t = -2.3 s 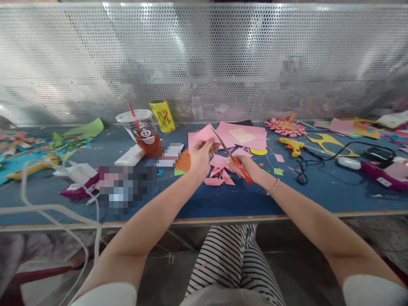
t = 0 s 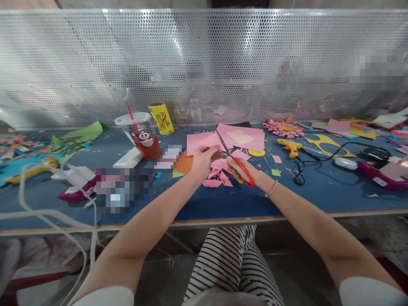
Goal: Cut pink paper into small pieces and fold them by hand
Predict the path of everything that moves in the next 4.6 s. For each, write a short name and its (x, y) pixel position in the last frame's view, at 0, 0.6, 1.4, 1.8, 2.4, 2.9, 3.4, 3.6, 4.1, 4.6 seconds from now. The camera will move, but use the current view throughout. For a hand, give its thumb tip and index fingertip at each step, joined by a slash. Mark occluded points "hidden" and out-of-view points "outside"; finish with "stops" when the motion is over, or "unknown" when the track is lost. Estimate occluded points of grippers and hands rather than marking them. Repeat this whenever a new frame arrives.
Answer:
red and yellow handled scissors: (233, 161) (233, 160) (231, 160) (233, 159) (233, 158) (247, 144) (246, 144) (245, 145) (241, 148) (245, 146)
small pink paper square: (213, 143) (212, 143) (212, 143) (216, 145) (217, 146) (221, 151) (225, 153) (225, 150) (226, 149) (228, 153)
left hand: (220, 146)/(218, 150) (218, 142)/(217, 148) (218, 143)/(219, 149) (222, 147)/(222, 153) (225, 149)/(225, 155) (224, 148)/(223, 154) (233, 157)/(229, 156) (230, 155)/(223, 152) (230, 152)/(225, 153) unknown
right hand: (227, 159)/(232, 170) (227, 159)/(232, 171) (226, 160)/(232, 174) (231, 156)/(232, 173) (232, 155)/(232, 172) (235, 151)/(242, 153) (234, 156)/(241, 152) (232, 156)/(240, 152) (229, 159)/(238, 152) (233, 155)/(240, 151)

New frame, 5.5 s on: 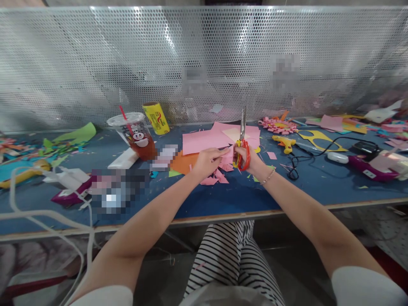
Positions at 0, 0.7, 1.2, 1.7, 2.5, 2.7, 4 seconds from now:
red and yellow handled scissors: (242, 142) (248, 140) (247, 138) (244, 140) (239, 143) (237, 143) (267, 156)
small pink paper square: (227, 155) (230, 154) (230, 152) (231, 154) (222, 146) (222, 150) (223, 142)
left hand: (220, 157)/(230, 150) (223, 161)/(232, 152) (230, 156)/(227, 156) (232, 158)/(230, 157) (224, 152)/(220, 142) (222, 152)/(221, 139) (220, 147)/(217, 148)

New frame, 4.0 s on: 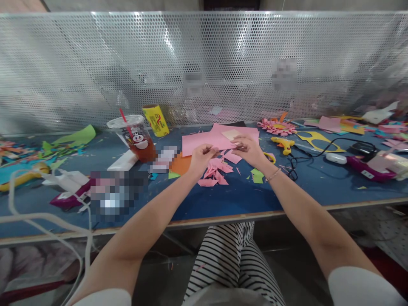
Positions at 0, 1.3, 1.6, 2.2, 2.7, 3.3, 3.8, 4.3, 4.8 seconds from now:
left hand: (219, 148)/(217, 150) (220, 149)/(215, 151) (220, 149)/(219, 151) (221, 150)/(212, 153) (223, 151)/(213, 154) (223, 150)/(214, 153) (221, 149)/(212, 152) (227, 155)/(218, 150) (220, 150)/(216, 146)

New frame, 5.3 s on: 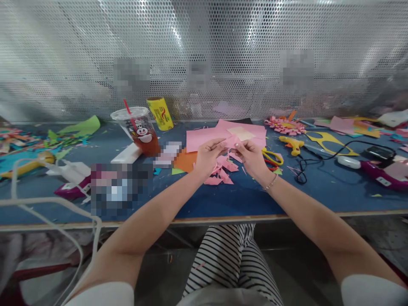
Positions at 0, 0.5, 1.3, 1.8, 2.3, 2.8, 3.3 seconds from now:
left hand: (226, 145)/(226, 139) (225, 146)/(225, 139) (218, 139)/(223, 136) (229, 148)/(228, 147) (233, 152)/(228, 154) (230, 151)/(225, 154) (226, 153)/(229, 153)
right hand: (236, 145)/(239, 148) (236, 145)/(239, 148) (242, 141)/(244, 144) (235, 148)/(236, 143) (233, 149)/(238, 142) (253, 137)/(255, 137) (234, 149)/(234, 148)

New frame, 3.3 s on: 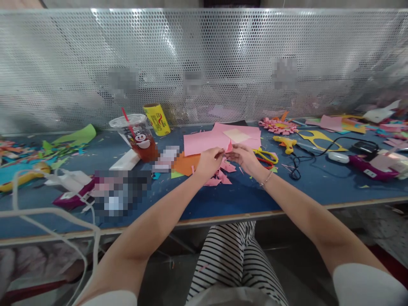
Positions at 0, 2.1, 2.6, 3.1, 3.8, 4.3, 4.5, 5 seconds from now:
left hand: (223, 154)/(226, 154) (224, 156)/(221, 151) (219, 156)/(222, 152) (225, 155)/(219, 147) (225, 156)/(219, 148) (227, 159)/(223, 152) (229, 160)/(225, 154) (228, 153)/(225, 155)

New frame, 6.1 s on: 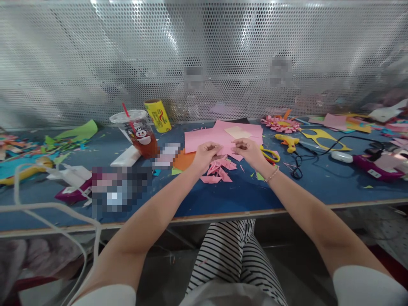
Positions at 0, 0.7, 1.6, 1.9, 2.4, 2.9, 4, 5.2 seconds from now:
right hand: (231, 150)/(232, 144) (232, 149)/(232, 152) (230, 152)/(227, 147) (234, 145)/(231, 147) (229, 154)/(230, 154) (231, 154)/(230, 150) stops

